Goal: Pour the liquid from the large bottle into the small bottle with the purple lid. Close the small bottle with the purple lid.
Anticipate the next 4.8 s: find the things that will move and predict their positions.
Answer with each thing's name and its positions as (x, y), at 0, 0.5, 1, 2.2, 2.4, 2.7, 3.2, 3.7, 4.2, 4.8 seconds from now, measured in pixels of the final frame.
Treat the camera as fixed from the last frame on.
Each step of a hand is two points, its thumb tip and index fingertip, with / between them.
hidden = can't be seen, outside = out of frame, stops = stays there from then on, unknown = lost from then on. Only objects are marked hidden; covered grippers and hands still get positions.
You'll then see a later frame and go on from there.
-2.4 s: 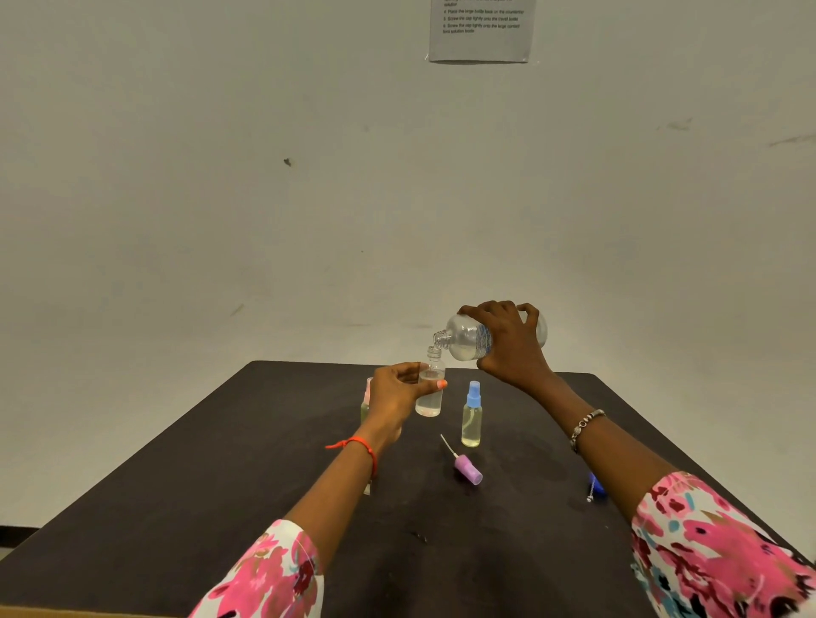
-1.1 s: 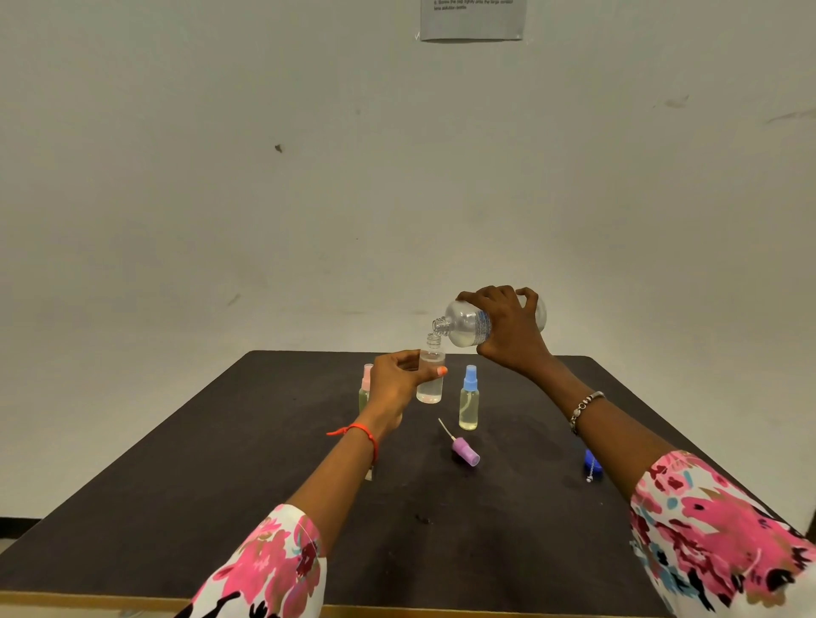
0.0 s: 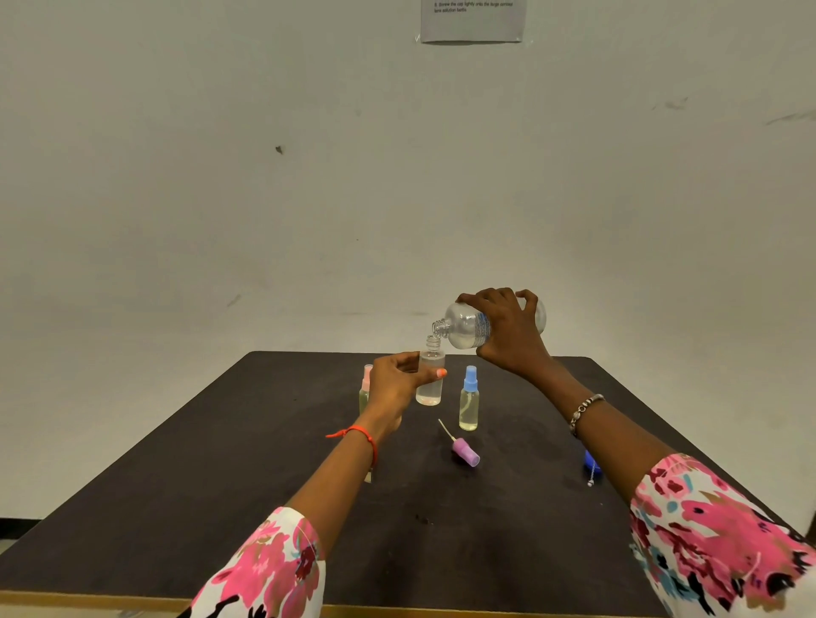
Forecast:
large clear bottle with blue label: (491, 320) (491, 320) (491, 321) (523, 367) (530, 382) (531, 398) stops
purple spray lid with tube: (465, 452) (465, 452) (465, 452) (465, 452) (465, 452) (465, 452) (465, 452) (462, 425) (492, 289) (442, 330)
left hand: (443, 372)/(427, 353) (443, 372)/(427, 353) (443, 373)/(427, 354) (444, 383)/(432, 365) (443, 386)/(430, 369) (442, 387)/(428, 371) (441, 384)/(426, 368) (444, 381)/(427, 365) (447, 377)/(431, 361) (447, 369)/(432, 356)
right hand: (479, 343)/(461, 300) (477, 344)/(461, 299) (478, 344)/(461, 301) (507, 371)/(528, 344) (512, 386)/(532, 361) (514, 400)/(538, 374) (505, 366)/(532, 343) (459, 425)/(456, 423) (484, 279)/(484, 293) (427, 335)/(443, 343)

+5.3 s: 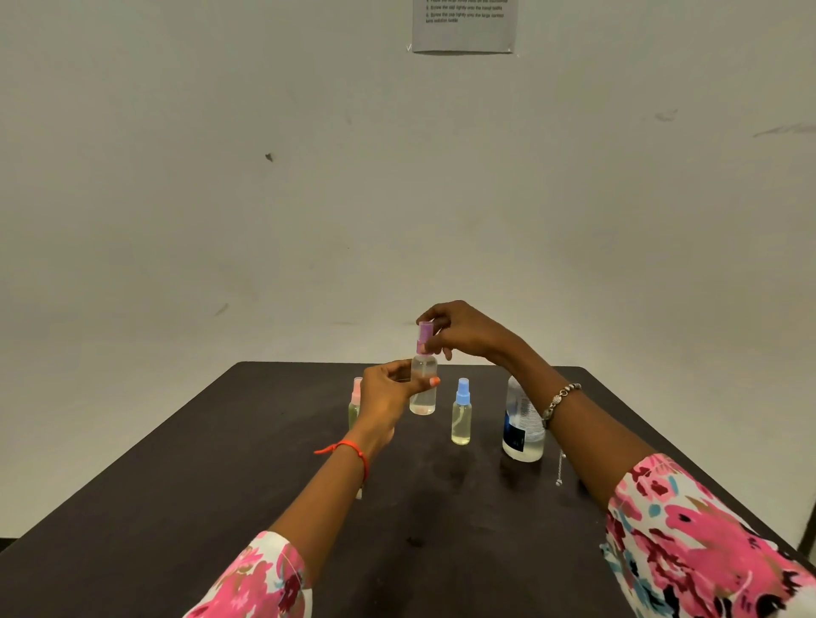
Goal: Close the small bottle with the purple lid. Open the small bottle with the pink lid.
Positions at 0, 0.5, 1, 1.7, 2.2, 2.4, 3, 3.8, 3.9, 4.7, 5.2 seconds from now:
small clear bottle: (423, 384) (423, 379) (424, 379) (417, 385) (419, 398) (418, 400) (399, 399) (399, 387) stops
purple spray lid with tube: (426, 336) (425, 334) (427, 335) (418, 342) (418, 362) (419, 366) (400, 371) stops
small yellowish bottle: (353, 415) (353, 415) (353, 415) (353, 415) (353, 415) (353, 415) (353, 415) (353, 420) (353, 421) (398, 418) (414, 420)
pink spray lid with tube: (357, 390) (357, 390) (357, 390) (357, 390) (357, 390) (357, 390) (357, 390) (356, 391) (356, 394) (400, 374) (418, 374)
left hand: (435, 377)/(419, 363) (436, 373)/(420, 358) (435, 374)/(422, 359) (429, 378)/(415, 365) (437, 432)/(391, 395) (434, 489)/(406, 442) (426, 498)/(402, 448) (376, 440)/(360, 428) (375, 436)/(351, 417) (418, 403)/(409, 402) (426, 411)/(426, 396)
right hand: (418, 346)/(422, 327) (417, 346)/(423, 335) (410, 346)/(423, 349) (406, 351)/(418, 356) (407, 372)/(423, 377) (408, 376)/(422, 379) (392, 379)/(405, 374) (350, 409)/(359, 398) (353, 409)/(361, 402) (399, 390)/(401, 390) (424, 393)/(407, 389)

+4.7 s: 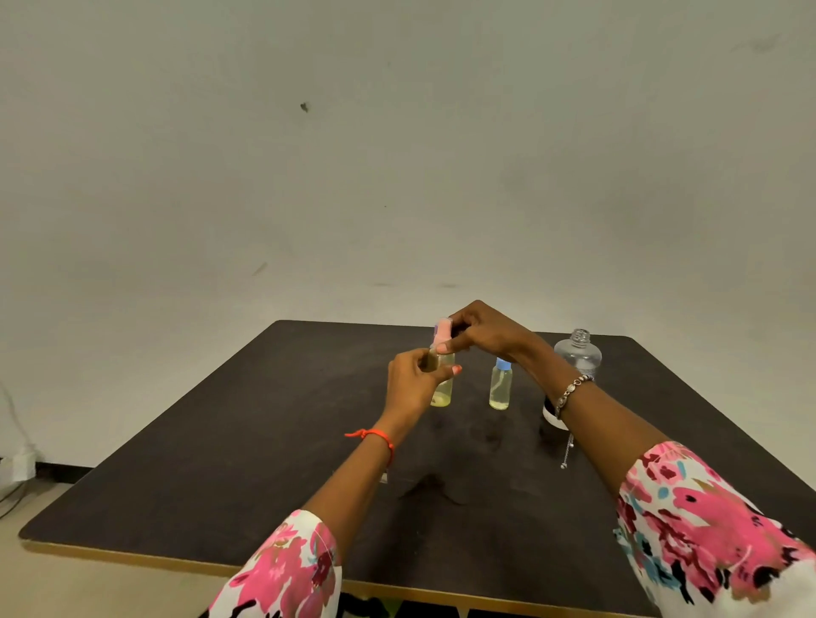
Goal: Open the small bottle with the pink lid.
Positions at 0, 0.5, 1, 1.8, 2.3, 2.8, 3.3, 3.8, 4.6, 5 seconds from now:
small yellowish bottle: (441, 380) (459, 382) (454, 377) (453, 380) (452, 382) (451, 386) (453, 385) (454, 387) (414, 384) (417, 388)
pink spray lid with tube: (442, 335) (462, 335) (459, 333) (460, 336) (458, 336) (458, 339) (458, 341) (460, 340) (485, 376) (459, 423)
left hand: (459, 366)/(449, 364) (468, 374)/(467, 358) (467, 368)/(461, 356) (467, 371)/(457, 355) (464, 373)/(452, 357) (465, 376)/(452, 361) (466, 377)/(454, 360) (466, 379)/(455, 362) (426, 373)/(415, 368) (430, 376)/(416, 370)
right hand: (440, 351)/(442, 352) (466, 355)/(449, 350) (459, 346)/(456, 343) (451, 351)/(442, 337) (442, 347)/(442, 339) (440, 349)/(441, 343) (436, 346)/(450, 342) (448, 354)/(451, 346) (472, 387)/(467, 378) (463, 431)/(448, 415)

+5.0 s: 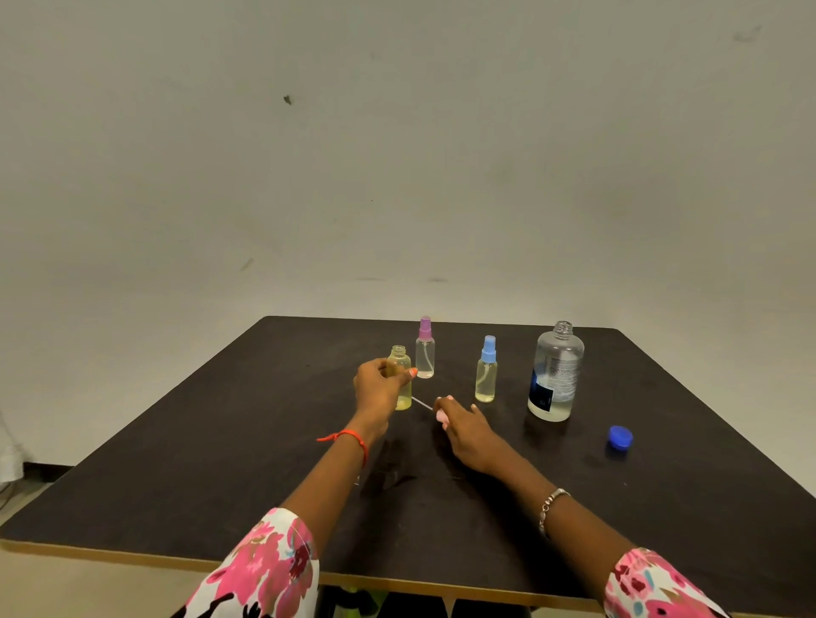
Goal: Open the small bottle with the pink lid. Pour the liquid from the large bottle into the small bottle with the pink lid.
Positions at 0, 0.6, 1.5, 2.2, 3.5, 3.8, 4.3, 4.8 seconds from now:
large clear bottle with blue label: (556, 373) (556, 373) (556, 373) (556, 373) (502, 269) (501, 269) stops
small yellowish bottle: (399, 381) (409, 385) (419, 385) (413, 386) (427, 322) stops
left hand: (414, 369)/(401, 363) (425, 377)/(410, 366) (432, 375)/(420, 365) (430, 375)/(417, 366) (445, 311)/(426, 299) stops
right hand: (448, 424)/(434, 407) (432, 428)/(432, 405) (514, 340)/(541, 319) (534, 367)/(576, 355) (477, 299)/(483, 248) (483, 296)/(481, 247) (482, 297)/(478, 250) (481, 299)/(475, 252)

